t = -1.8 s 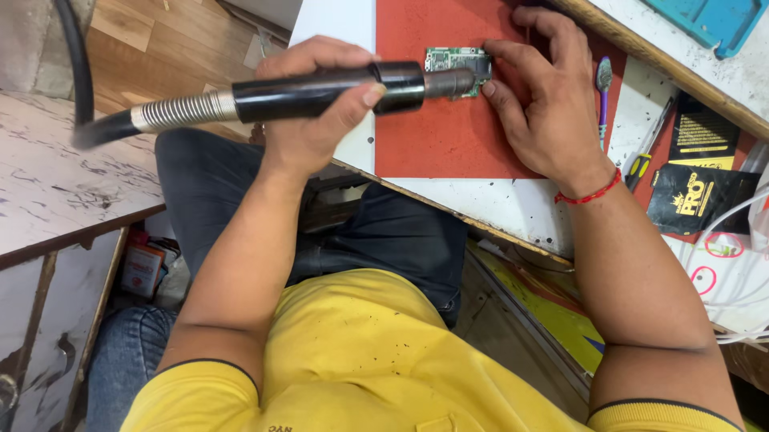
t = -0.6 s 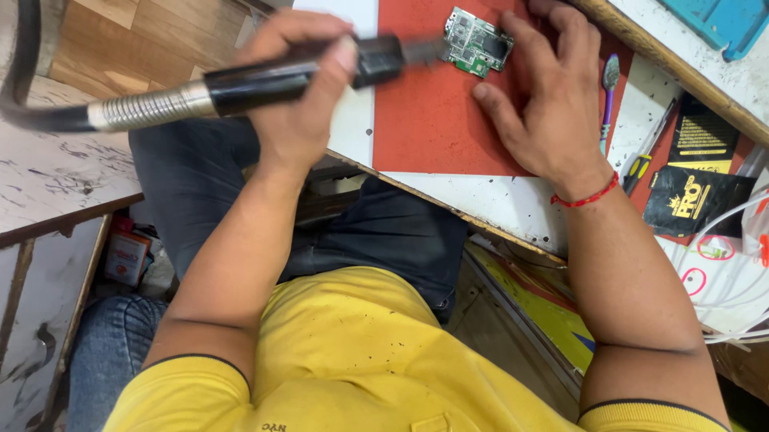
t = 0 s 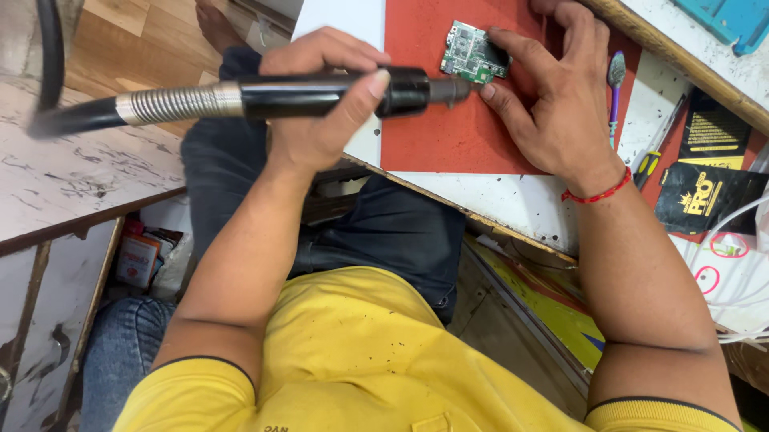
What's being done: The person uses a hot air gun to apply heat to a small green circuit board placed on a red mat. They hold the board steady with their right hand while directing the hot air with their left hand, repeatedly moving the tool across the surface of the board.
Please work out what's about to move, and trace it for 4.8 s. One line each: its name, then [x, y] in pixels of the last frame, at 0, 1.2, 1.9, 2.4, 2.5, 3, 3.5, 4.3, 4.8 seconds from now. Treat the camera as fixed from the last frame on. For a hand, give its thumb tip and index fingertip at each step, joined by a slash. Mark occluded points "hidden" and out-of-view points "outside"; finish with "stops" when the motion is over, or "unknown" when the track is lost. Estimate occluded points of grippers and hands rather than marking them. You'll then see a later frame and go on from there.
black hot air gun: [333, 95] [306, 72] [294, 81] [244, 69] [272, 89] [284, 109] [303, 97] [285, 75] [296, 84]
small green circuit board: [476, 53] [485, 50] [443, 96] [443, 96] [443, 96] [443, 96] [453, 83] [468, 63] [470, 69]
purple toothbrush: [613, 119] [613, 119] [613, 119] [613, 119] [613, 119] [601, 166] [627, 165] stops
yellow and black screwdriver: [646, 167] [646, 167] [646, 167] [646, 167] [646, 167] [613, 196] [618, 194] [629, 189] [629, 189]
left hand: [368, 64]/[359, 61] [356, 56]/[342, 50] [315, 56]/[295, 61] [323, 71]/[301, 64] [330, 81]/[322, 76] [320, 90]/[308, 86] [333, 70]/[329, 64] [329, 54]/[319, 57] [331, 55]/[323, 60]
right hand: [486, 90]/[498, 34] [500, 84]/[509, 29] [530, 294]/[528, 295] outside [537, 235]/[554, 242] [591, 199]/[602, 189] unknown

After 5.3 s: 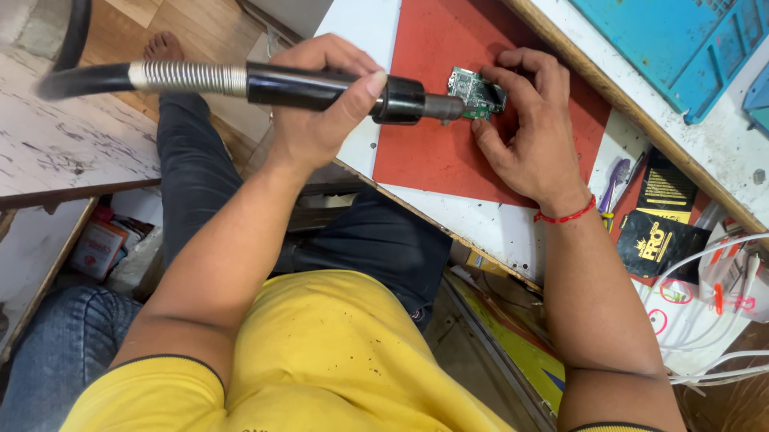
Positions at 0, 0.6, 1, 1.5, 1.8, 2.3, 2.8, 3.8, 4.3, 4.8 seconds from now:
black hot air gun: [334, 92] [318, 74] [315, 71] [321, 76] [327, 100] [321, 89] [314, 71] [333, 78] [336, 87] [329, 90]
left hand: [374, 71]/[358, 77] [359, 57]/[344, 56] [362, 60]/[345, 62] [365, 63]/[352, 61] [367, 79]/[353, 78] [369, 79]/[353, 77] [363, 63]/[347, 62] [368, 63]/[351, 64] [370, 65]/[352, 66] [361, 66]/[352, 59]
right hand: [481, 125]/[488, 77] [482, 121]/[488, 78] [482, 120]/[490, 77] [484, 119]/[492, 79] [485, 118]/[497, 76] stops

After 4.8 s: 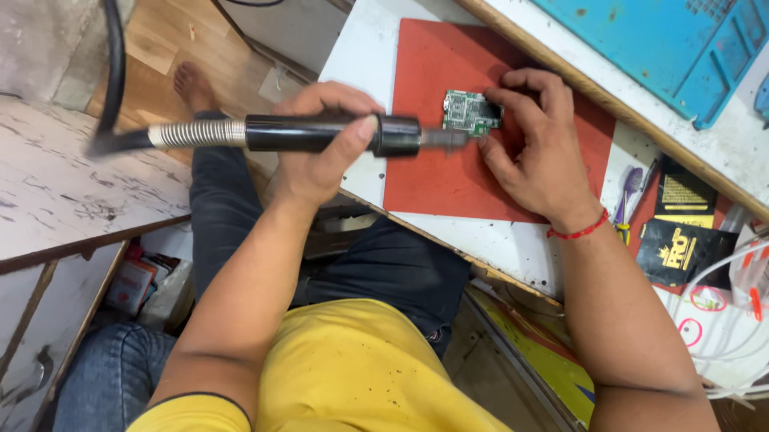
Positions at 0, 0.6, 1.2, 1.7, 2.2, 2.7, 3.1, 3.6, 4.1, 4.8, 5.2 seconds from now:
black hot air gun: [333, 134] [315, 117] [324, 130] [317, 114] [327, 120] [329, 132] [325, 140] [324, 135] [317, 123] [313, 120] [337, 137]
small green circuit board: [472, 114] [470, 111] [468, 108] [470, 102] [471, 112] [468, 117] [468, 128] [468, 107] [464, 99] [466, 98] [463, 107]
left hand: [362, 111]/[354, 103] [354, 101]/[343, 104] [361, 106]/[351, 106] [359, 100]/[347, 103] [359, 100]/[347, 100] [353, 105]/[346, 109] [350, 113]/[339, 116] [351, 105]/[336, 107] [351, 106]/[334, 107] [353, 97]/[337, 100] [370, 112]/[353, 111]
right hand: [489, 139]/[495, 97] [485, 138]/[492, 97] [484, 137]/[490, 98] [487, 134]/[494, 91] [489, 139]/[495, 98] [498, 139]/[494, 102] [499, 138]/[494, 108] [499, 124]/[496, 93] [496, 119]/[494, 84] [494, 115]/[498, 83] [494, 123]/[496, 88]

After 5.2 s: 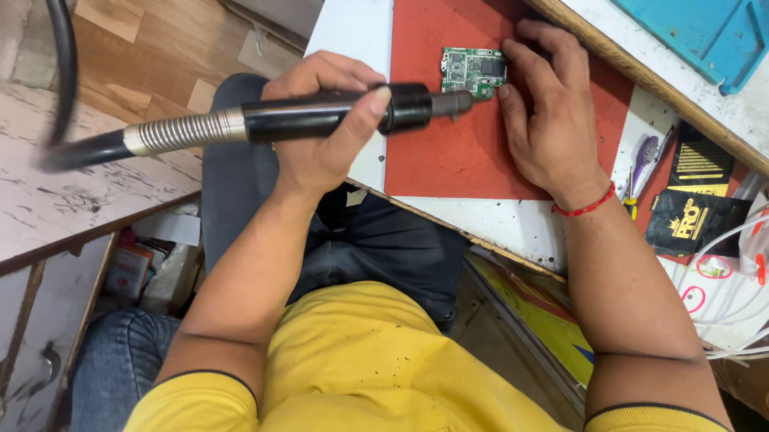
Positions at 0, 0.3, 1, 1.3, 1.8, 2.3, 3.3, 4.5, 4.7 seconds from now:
black hot air gun: [336, 115] [336, 116] [323, 101] [317, 87] [330, 101] [336, 114] [326, 91] [344, 114] [327, 88]
small green circuit board: [473, 72] [471, 70] [471, 72] [484, 65] [482, 67] [480, 62] [460, 82] [462, 77] [464, 72]
left hand: [372, 86]/[352, 84] [381, 107]/[365, 94] [367, 87]/[354, 75] [362, 72]/[350, 67] [364, 74]/[350, 68] [376, 87]/[359, 77] [374, 80]/[357, 71] [381, 94]/[361, 81] [373, 77]/[351, 71]
right hand: [507, 89]/[511, 49] [506, 89]/[511, 48] [503, 95]/[509, 49] [492, 99]/[509, 46] [505, 99]/[510, 46] [501, 96]/[517, 42] [488, 97]/[495, 60] [498, 93]/[501, 59] [500, 92]/[503, 59]

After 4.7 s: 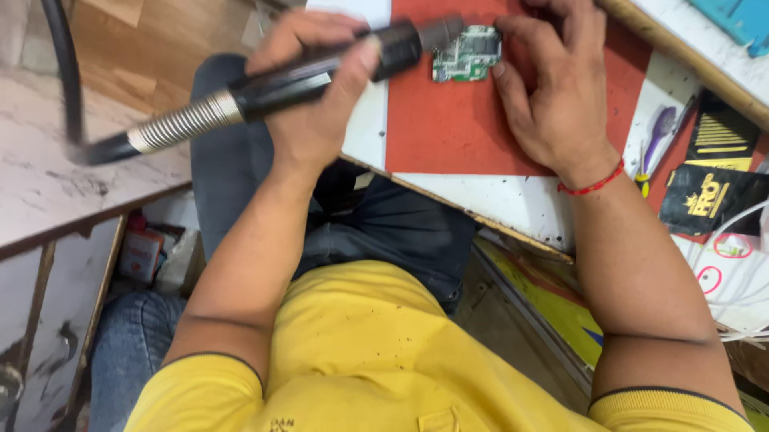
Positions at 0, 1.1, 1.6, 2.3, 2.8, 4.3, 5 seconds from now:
black hot air gun: [326, 73] [330, 77] [347, 99] [334, 82] [323, 71] [346, 96] [336, 79]
left hand: [372, 60]/[350, 55] [373, 58]/[349, 48] [387, 78]/[361, 63] [385, 71]/[363, 58] [373, 63]/[353, 53] stops

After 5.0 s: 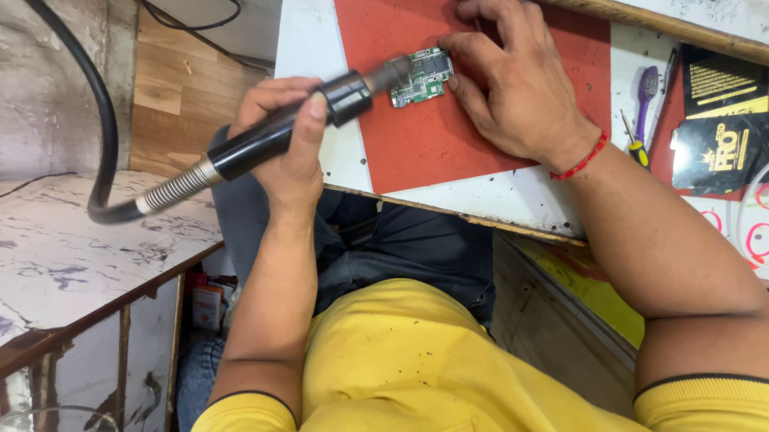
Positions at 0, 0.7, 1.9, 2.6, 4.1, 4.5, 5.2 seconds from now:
small green circuit board: [421, 77] [418, 73] [419, 75] [415, 75] [428, 58] [427, 63] [416, 75]
right hand: [459, 80]/[450, 48] [461, 80]/[451, 43] [450, 94]/[441, 46] [455, 76]/[441, 43] [448, 85]/[446, 31] [450, 88]/[439, 36] [452, 79]/[438, 44]

